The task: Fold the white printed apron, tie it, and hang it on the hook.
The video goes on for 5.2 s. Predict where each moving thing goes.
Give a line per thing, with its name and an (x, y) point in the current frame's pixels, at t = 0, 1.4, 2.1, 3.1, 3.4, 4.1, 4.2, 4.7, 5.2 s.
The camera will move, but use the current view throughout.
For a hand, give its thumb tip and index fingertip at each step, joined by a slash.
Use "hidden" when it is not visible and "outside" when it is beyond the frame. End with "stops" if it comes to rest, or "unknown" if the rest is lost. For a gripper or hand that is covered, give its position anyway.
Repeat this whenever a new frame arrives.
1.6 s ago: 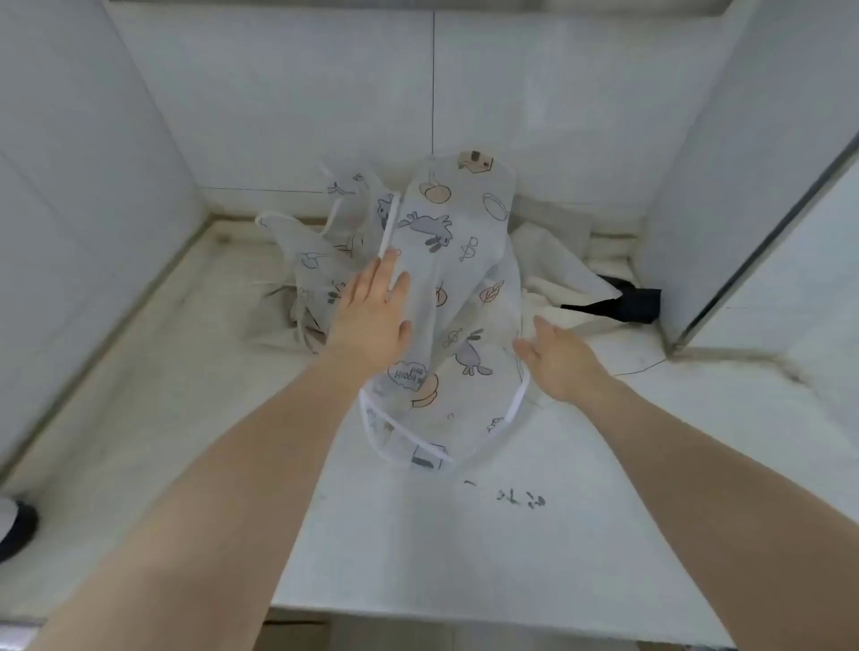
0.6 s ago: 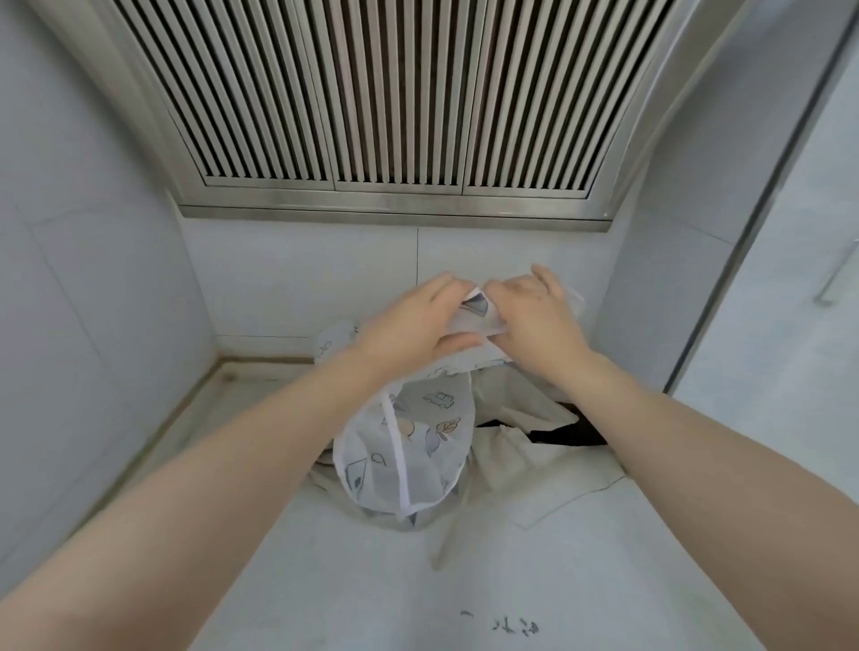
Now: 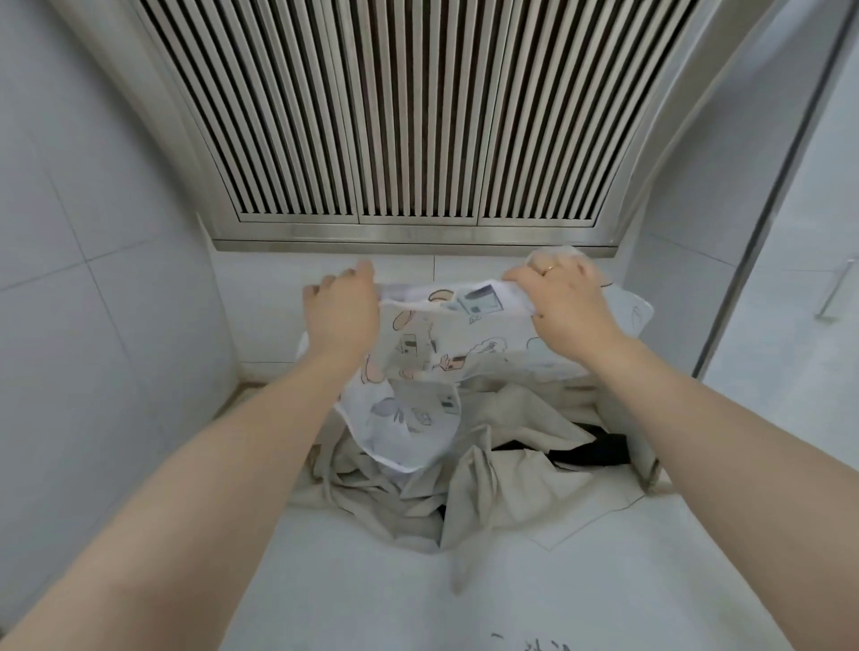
white printed apron: (436, 352) (571, 503) (531, 569) (437, 423) (445, 428) (418, 441) (423, 452) (446, 465) (473, 461)
left hand: (356, 296)/(360, 274) (440, 227)/(439, 273) (544, 369)/(524, 364) (422, 291)/(419, 290) (394, 342)/(375, 337) (413, 372)/(418, 360) (407, 409)/(407, 391) (469, 466)/(489, 412) (462, 457)/(473, 433)
right hand: (544, 296)/(505, 268) (715, 255)/(737, 229) (579, 344)/(580, 327) (426, 294)/(432, 290) (467, 277)/(461, 284) (429, 366)/(419, 331) (472, 376)/(460, 351) (573, 380)/(577, 376) (491, 475)/(486, 441)

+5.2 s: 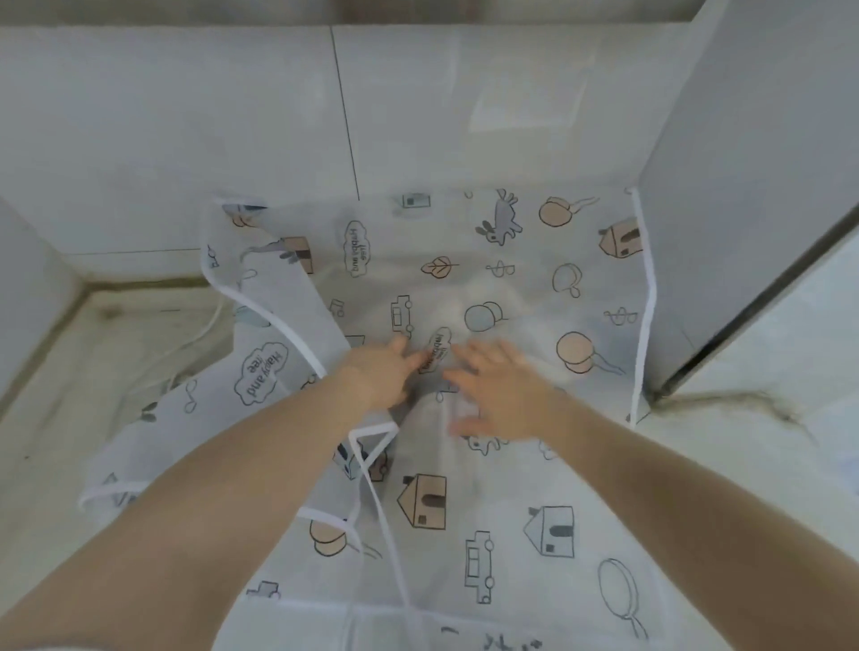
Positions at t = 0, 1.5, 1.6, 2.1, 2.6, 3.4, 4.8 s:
white printed apron: (423, 396) (413, 401) (408, 394) (418, 381) (381, 391) (412, 365) (399, 368)
left hand: (409, 385)/(427, 347) (357, 506)/(355, 497) (339, 480)/(343, 468) (246, 405)/(244, 431) (249, 413)/(228, 423) (483, 457)/(465, 404) (399, 505)/(406, 422)
right hand: (447, 423)/(443, 364) (462, 562)/(444, 499) (472, 492)/(459, 480) (488, 384)/(486, 356) (418, 412)/(414, 410) (603, 452)/(609, 435) (451, 460)/(447, 411)

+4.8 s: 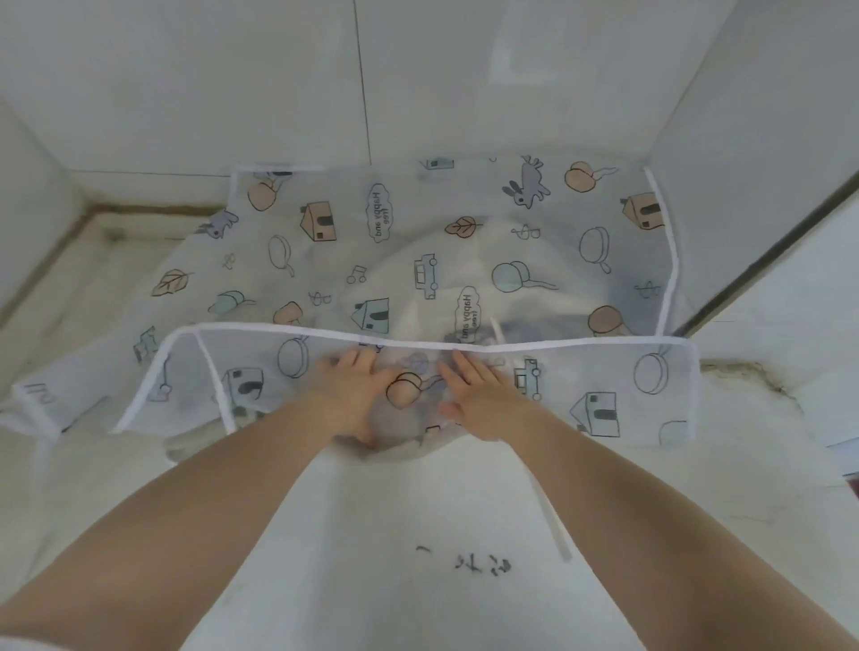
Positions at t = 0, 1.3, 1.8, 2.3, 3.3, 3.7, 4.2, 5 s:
white printed apron: (396, 309) (400, 325) (385, 351) (368, 363) (334, 388) (348, 392) (331, 393) (358, 358)
left hand: (386, 438)/(399, 362) (320, 194)/(341, 159) (318, 227)/(332, 228) (329, 220)/(324, 151) (178, 178)/(200, 120) (224, 310)/(239, 244) (247, 253)/(258, 269) (402, 317)/(404, 288)
right hand: (440, 400)/(440, 356) (448, 192)/(436, 179) (406, 232)/(432, 236) (421, 116)/(405, 125) (300, 211)/(240, 93) (364, 280)/(306, 244) (351, 349)/(283, 297) (452, 300)/(449, 274)

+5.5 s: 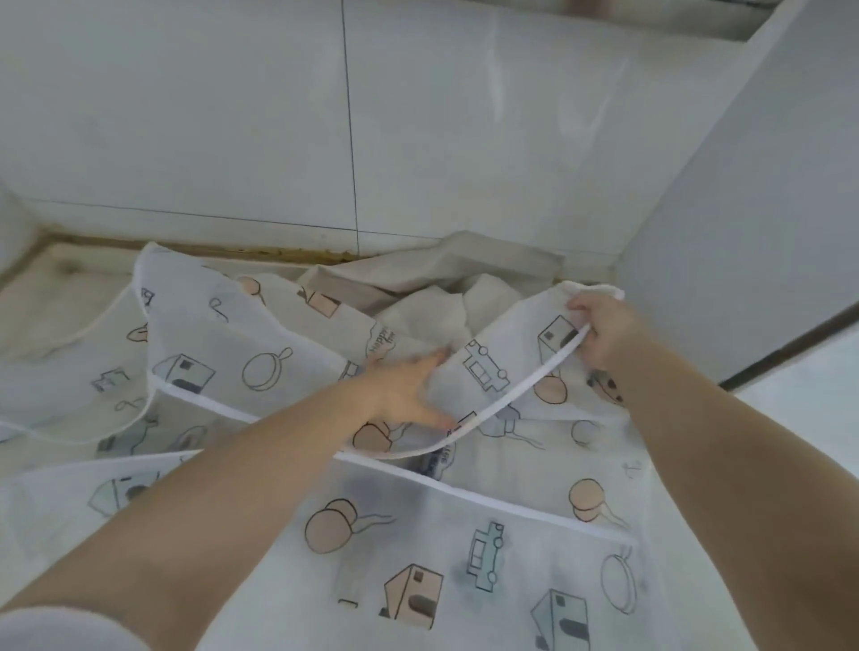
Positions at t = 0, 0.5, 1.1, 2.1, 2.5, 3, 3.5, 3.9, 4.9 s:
white printed apron: (362, 436) (364, 445) (346, 427) (346, 430) (352, 436) (316, 439) (262, 395) (272, 382) (304, 374)
left hand: (464, 418)/(448, 350) (438, 358)/(430, 334) (407, 320)/(403, 310) (398, 290)/(376, 305) (289, 334)/(278, 303) (133, 304)/(130, 326) (124, 214)/(151, 197) (155, 255)/(150, 230) (261, 289)/(240, 226)
right hand: (563, 309)/(566, 307) (617, 412)/(617, 354) (556, 280)/(530, 305) (645, 303)/(627, 272) (479, 328)/(462, 301) (365, 399)/(377, 320) (301, 361)/(327, 305) (363, 329)/(370, 334) (371, 362)/(379, 336)

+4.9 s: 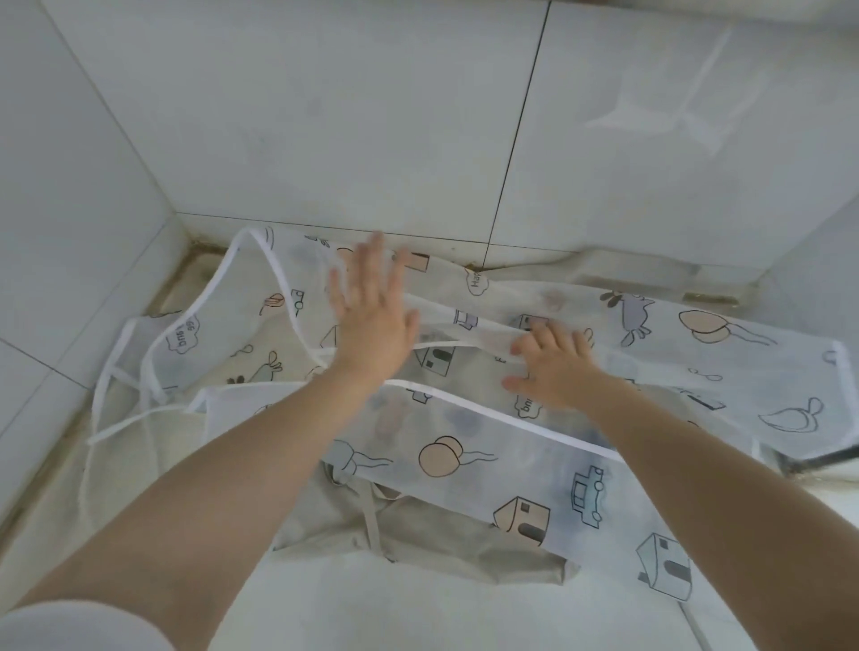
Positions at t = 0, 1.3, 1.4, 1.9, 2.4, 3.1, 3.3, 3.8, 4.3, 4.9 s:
white printed apron: (450, 389) (478, 540) (474, 525) (472, 504) (467, 478) (464, 510) (457, 492) (448, 483) (477, 491) (469, 526)
left hand: (415, 305)/(401, 244) (429, 564)/(414, 565) (411, 538)/(404, 515) (434, 492)/(401, 462) (395, 365)/(386, 350) (378, 436)/(381, 442) (391, 423)/(386, 430) (402, 402)/(388, 407) (393, 388)/(382, 368) (385, 383)/(346, 394)
right hand: (510, 378)/(511, 351) (607, 565)/(596, 548) (609, 536)/(598, 514) (596, 422)/(575, 427) (609, 406)/(605, 383) (607, 424)/(613, 433) (617, 390)/(590, 417) (651, 365)/(616, 396) (672, 410)/(683, 412) (547, 476)/(528, 424)

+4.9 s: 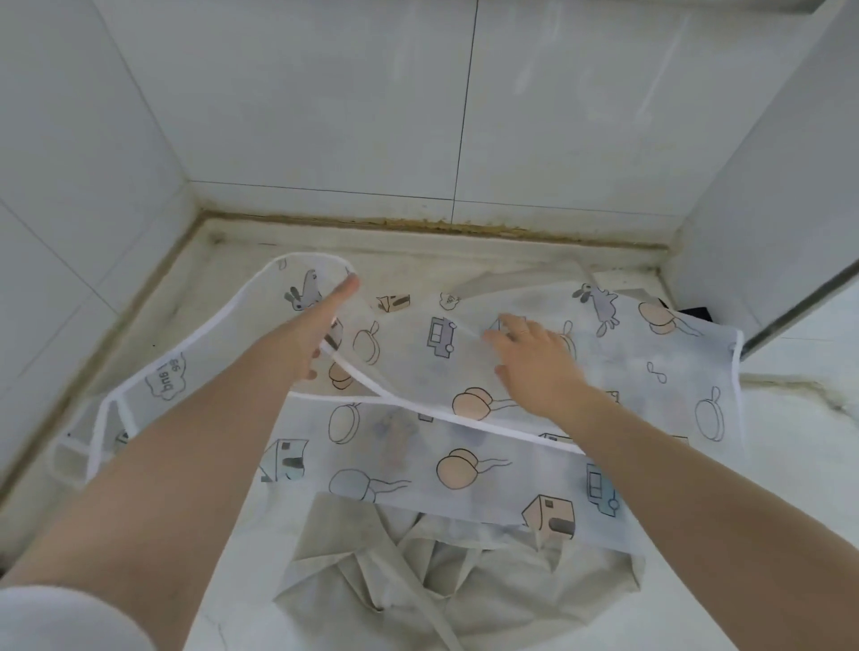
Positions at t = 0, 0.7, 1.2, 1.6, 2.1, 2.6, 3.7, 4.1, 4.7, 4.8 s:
white printed apron: (436, 403) (410, 399) (422, 404) (452, 409) (473, 391) (506, 376) (460, 360) (447, 357) (441, 350) (440, 350)
left hand: (363, 271)/(336, 313) (291, 271)/(296, 267) (395, 307)/(393, 250) (526, 388)/(505, 319) (537, 338)/(523, 299) (612, 404)/(630, 317) (485, 367)/(474, 354) (460, 359)/(454, 326) (402, 354)/(409, 352) (416, 346)/(423, 341)
right hand: (498, 361)/(483, 325) (470, 361)/(468, 313) (512, 347)/(495, 325) (631, 330)/(626, 305) (647, 288)/(669, 255) (730, 260)/(738, 258) (547, 373)/(551, 363) (529, 351)/(518, 331) (546, 329)/(525, 322) (505, 331)/(507, 329)

